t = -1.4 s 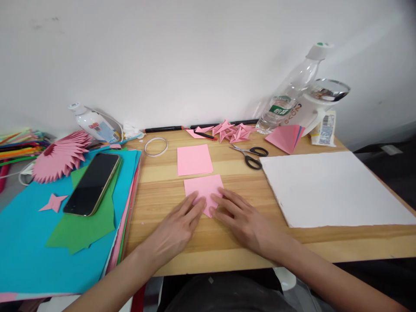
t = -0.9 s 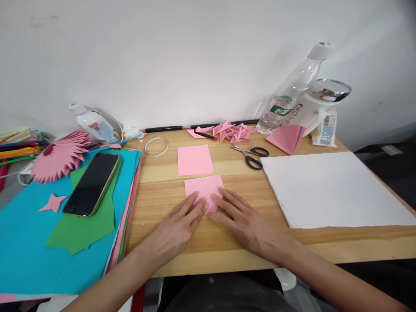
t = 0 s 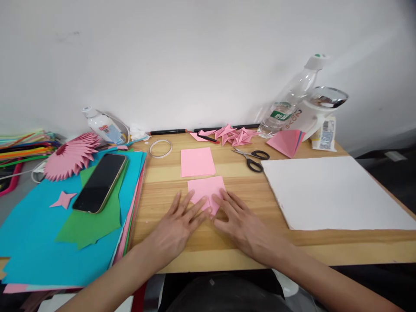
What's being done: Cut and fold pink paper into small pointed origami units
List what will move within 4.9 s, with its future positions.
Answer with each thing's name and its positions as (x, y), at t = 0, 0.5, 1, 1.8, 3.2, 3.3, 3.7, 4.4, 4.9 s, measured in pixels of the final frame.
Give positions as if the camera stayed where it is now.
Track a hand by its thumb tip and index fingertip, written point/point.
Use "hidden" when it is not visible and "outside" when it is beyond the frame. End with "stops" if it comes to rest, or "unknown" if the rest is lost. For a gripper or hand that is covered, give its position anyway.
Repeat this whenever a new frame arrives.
left hand: (185, 224)/(211, 211) (182, 216)/(206, 205) (175, 210)/(192, 193) (196, 226)/(210, 219) (195, 225)/(213, 217) (194, 224)/(213, 216) (193, 226)/(215, 218) (190, 226)/(213, 219) (190, 227)/(212, 221)
right hand: (222, 224)/(212, 220) (223, 224)/(211, 220) (221, 223)/(211, 219) (232, 217)/(217, 214) (230, 220)/(213, 214) (230, 220)/(212, 214) (229, 220)/(213, 216) (215, 207)/(216, 208) (226, 189)/(226, 192)

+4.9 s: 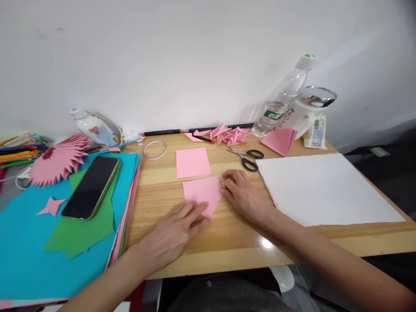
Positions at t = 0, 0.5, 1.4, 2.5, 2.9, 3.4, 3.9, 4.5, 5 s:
pink origami paper with folded corners: (203, 197) (213, 203) (215, 210) (211, 206) stops
left hand: (187, 229)/(209, 222) (205, 239)/(210, 232) (202, 223)/(207, 215) (208, 226)/(212, 211) (203, 225)/(211, 218) (204, 224)/(214, 219) (199, 219)/(214, 201) (203, 223)/(216, 209) (205, 225)/(212, 218)
right hand: (223, 189)/(222, 193) (232, 197)/(219, 193) (221, 227)/(218, 231) (223, 245)/(207, 229) (214, 257)/(207, 227) (212, 259)/(207, 225) (211, 261)/(206, 225) stops

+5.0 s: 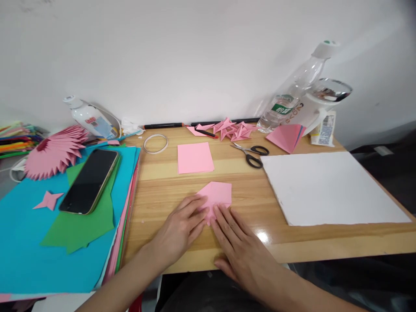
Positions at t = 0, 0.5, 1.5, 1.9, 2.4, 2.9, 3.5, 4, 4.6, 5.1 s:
left hand: (207, 222)/(214, 215) (209, 220)/(216, 214) (210, 233)/(212, 217) (218, 253)/(217, 220) (223, 256)/(221, 219) (224, 256)/(223, 220) (223, 257)/(221, 219) (223, 255)/(221, 215) (224, 258)/(222, 217) (224, 256)/(218, 215)
right hand: (211, 259)/(208, 222) (213, 257)/(209, 221) (223, 230)/(214, 221) (221, 210)/(216, 211) (222, 207)/(216, 210) (222, 207)/(211, 201) (223, 207)/(210, 200) (222, 207)/(210, 198) (221, 207)/(211, 196) (222, 206)/(219, 208)

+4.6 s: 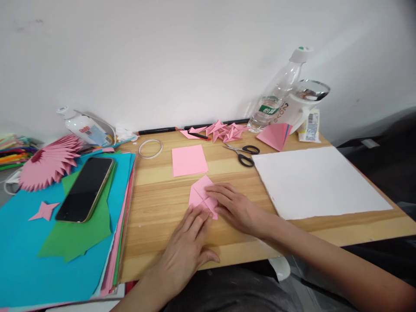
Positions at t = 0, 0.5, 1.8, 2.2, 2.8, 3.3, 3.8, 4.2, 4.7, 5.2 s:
left hand: (220, 257)/(217, 217) (220, 255)/(214, 215) (221, 259)/(219, 216) (221, 260)/(217, 219) (220, 263)/(217, 220) (220, 264)/(219, 222) (219, 263)/(216, 223) (219, 266)/(216, 222) (217, 264)/(216, 223) (219, 262)/(215, 224)
right hand: (216, 207)/(205, 197) (217, 206)/(214, 208) (218, 207)/(216, 211) (224, 210)/(222, 213) (222, 209)/(218, 210) (219, 206)/(216, 209) (214, 204)/(210, 207) (213, 204)/(208, 200) (216, 214)/(208, 208) (218, 218)/(208, 204)

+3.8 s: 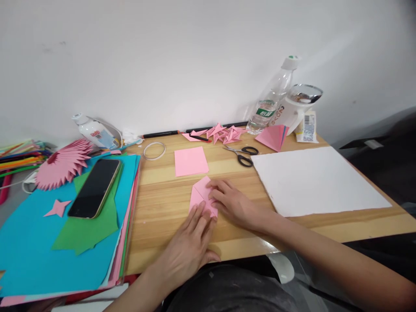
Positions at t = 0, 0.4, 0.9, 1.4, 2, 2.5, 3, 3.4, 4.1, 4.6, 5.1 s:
right hand: (214, 201)/(211, 204) (214, 202)/(209, 197) (216, 210)/(209, 205) (218, 214)/(209, 202) (218, 215)/(210, 204) (218, 211)/(209, 203) (218, 212)/(209, 205) (219, 212)/(209, 204) (217, 211)/(209, 204) (217, 209)/(209, 204) (219, 202)/(213, 191)

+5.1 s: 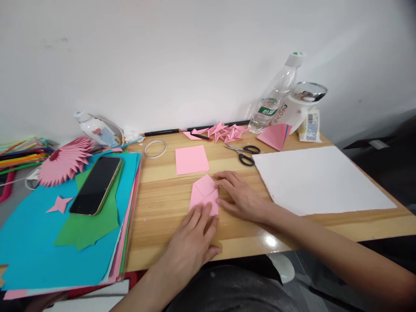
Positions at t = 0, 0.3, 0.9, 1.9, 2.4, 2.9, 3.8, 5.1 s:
pink origami paper with folded corners: (204, 197) (204, 196) (205, 200) (205, 201) (205, 216) (202, 201) stops
left hand: (221, 249)/(218, 218) (221, 250)/(218, 218) (218, 267)/(214, 220) (225, 281)/(207, 225) (203, 242)/(196, 218) (188, 218)/(195, 207) (197, 230)/(202, 215) (197, 235)/(203, 219)
right hand: (219, 201)/(213, 189) (219, 188)/(216, 180) (215, 199)/(207, 199) (183, 202)/(186, 202) (212, 185)/(204, 186) (226, 215)/(212, 213) (206, 205)/(207, 202) (211, 247)/(202, 214)

